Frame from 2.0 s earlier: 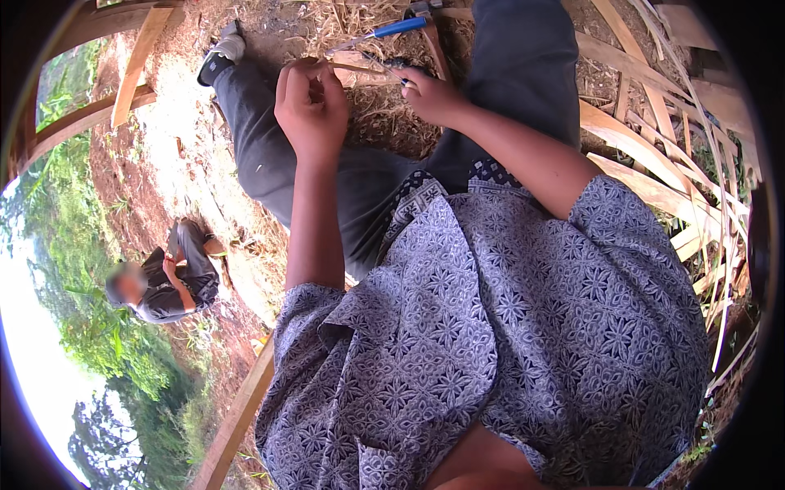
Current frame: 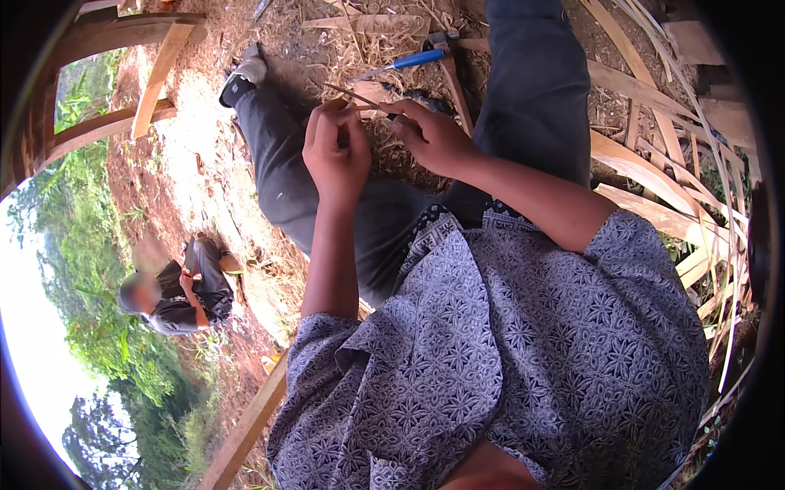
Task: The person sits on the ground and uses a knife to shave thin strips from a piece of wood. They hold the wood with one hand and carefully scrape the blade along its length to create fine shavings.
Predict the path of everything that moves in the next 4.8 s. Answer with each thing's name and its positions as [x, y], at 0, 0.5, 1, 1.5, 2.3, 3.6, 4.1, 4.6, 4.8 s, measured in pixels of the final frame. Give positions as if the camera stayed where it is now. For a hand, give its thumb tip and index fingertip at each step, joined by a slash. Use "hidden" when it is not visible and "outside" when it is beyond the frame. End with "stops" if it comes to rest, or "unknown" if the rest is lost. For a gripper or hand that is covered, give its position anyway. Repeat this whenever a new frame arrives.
curved knife with wooden handle: [383, 109] [419, 113] [405, 93] [427, 84] [435, 79] [445, 94] stops
thin wooden stick: [364, 108] [371, 150] [368, 108] [390, 91] [411, 103] [420, 111] [419, 115] [421, 110] [423, 106]
left hand: [354, 113]/[351, 111] [353, 187]/[350, 174] [359, 130]/[353, 125] [380, 120]/[375, 121] [404, 125]/[401, 137] [412, 135]/[409, 148] stops
right hand: [400, 127]/[392, 111] [420, 126]/[427, 129] [403, 104]/[408, 105] [418, 86]/[424, 88] [433, 80]/[446, 84] [446, 97]/[461, 102] [444, 97]/[460, 109] stops

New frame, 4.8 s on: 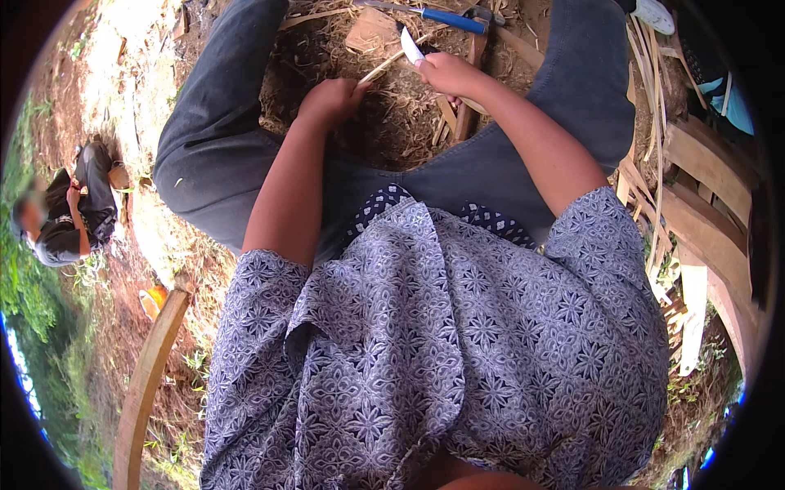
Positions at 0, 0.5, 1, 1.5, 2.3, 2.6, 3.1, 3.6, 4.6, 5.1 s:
curved knife with wooden handle: [420, 61] [426, 59] [418, 63] [403, 59] [405, 70] [393, 68] [407, 72] [414, 74] [405, 76] [413, 75]
right hand: [416, 63]/[427, 79] [424, 60]/[434, 76] [417, 65]/[427, 77] [401, 60]/[413, 76] [402, 73]/[414, 90] [393, 67]/[400, 86] [405, 72]/[417, 90] [406, 74]/[416, 92] [403, 76]/[414, 92] [411, 74]/[422, 89]

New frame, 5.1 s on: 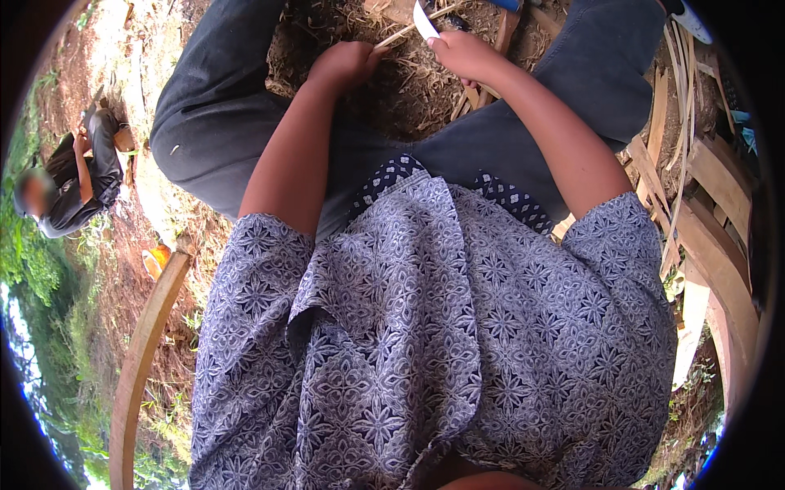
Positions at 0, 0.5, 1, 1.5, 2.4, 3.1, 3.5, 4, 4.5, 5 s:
curved knife with wooden handle: [434, 40] [424, 35] [417, 44] [407, 40] [433, 45] [412, 43] [428, 50] [416, 48] [433, 51] [402, 52]
right hand: [431, 40]/[442, 56] [423, 37]/[432, 53] [415, 44]/[426, 59] [406, 39]/[415, 58] [431, 45]/[441, 63] [412, 44]/[422, 63] [426, 51]/[435, 68] [415, 50]/[426, 67] [432, 53]/[440, 68] [404, 53]/[417, 69]

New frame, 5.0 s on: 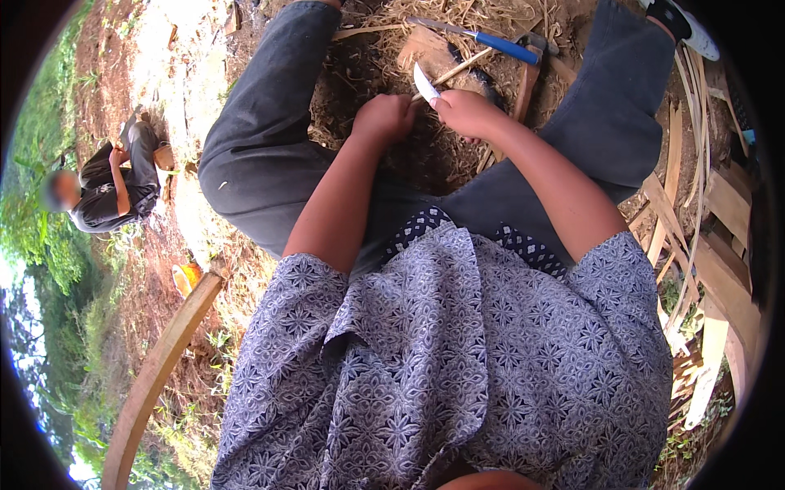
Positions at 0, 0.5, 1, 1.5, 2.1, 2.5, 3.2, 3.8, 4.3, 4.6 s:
curved knife with wooden handle: [434, 100] [455, 98] [431, 96] [449, 106] [458, 105] stops
right hand: [436, 101]/[448, 117] [456, 98]/[465, 117] [434, 95]/[444, 114] [449, 106]/[459, 122] [457, 105]/[466, 121] [455, 106]/[463, 117] [452, 107]/[460, 119] [457, 108]/[468, 122] stops

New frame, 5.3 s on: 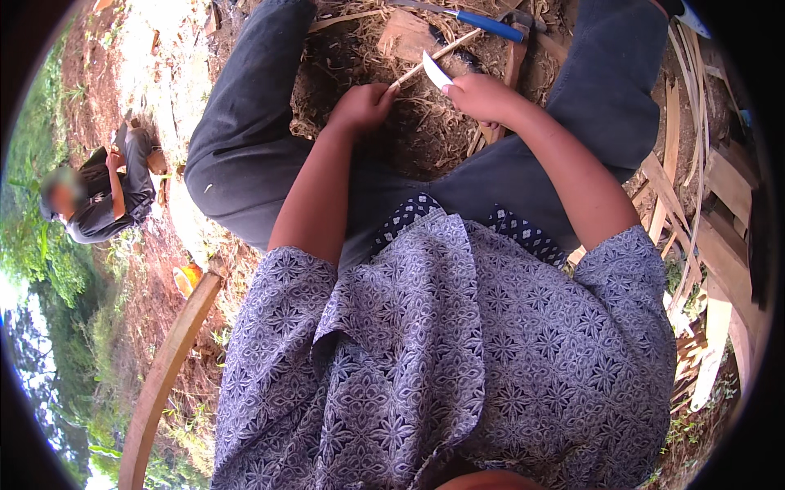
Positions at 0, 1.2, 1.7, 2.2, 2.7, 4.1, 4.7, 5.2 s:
curved knife with wooden handle: [446, 86] [422, 76] [424, 81] [434, 84] [418, 80] [424, 80] [437, 73] [437, 84]
right hand: [446, 87]/[461, 103] [420, 77]/[433, 91] [422, 81]/[434, 95] [433, 84]/[445, 98] [415, 83]/[431, 96] [421, 81]/[434, 98] [435, 76]/[444, 91] [434, 87]/[449, 100]

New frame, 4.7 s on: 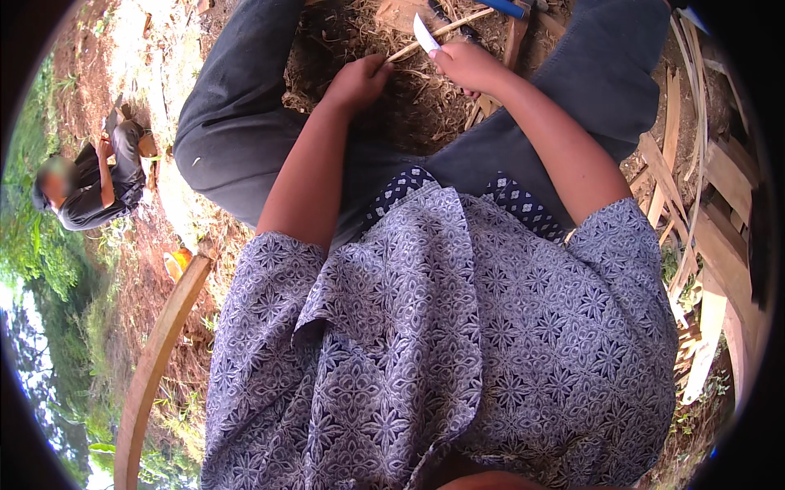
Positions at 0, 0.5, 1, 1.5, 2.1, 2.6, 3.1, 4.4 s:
curved knife with wooden handle: [434, 50] [434, 62] [414, 63] [436, 61] [414, 52] [513, 24] outside [430, 62]
thin wooden stick: [435, 34] [440, 32] [442, 32] [444, 34] [445, 34] [441, 28] outside [386, 42]
left hand: [392, 66]/[383, 64] [394, 64]/[387, 69] [397, 63]/[391, 68] [398, 63]/[393, 68] [400, 64]/[395, 66] [396, 52]/[386, 45] outside [373, 65]/[365, 66]
right hand: [432, 53]/[441, 69] [431, 65]/[446, 78] [414, 65]/[427, 79] [434, 63]/[447, 77] [410, 55]/[422, 72] [504, 15]/[495, 10] [468, 3]/outside [419, 53]/[425, 50]

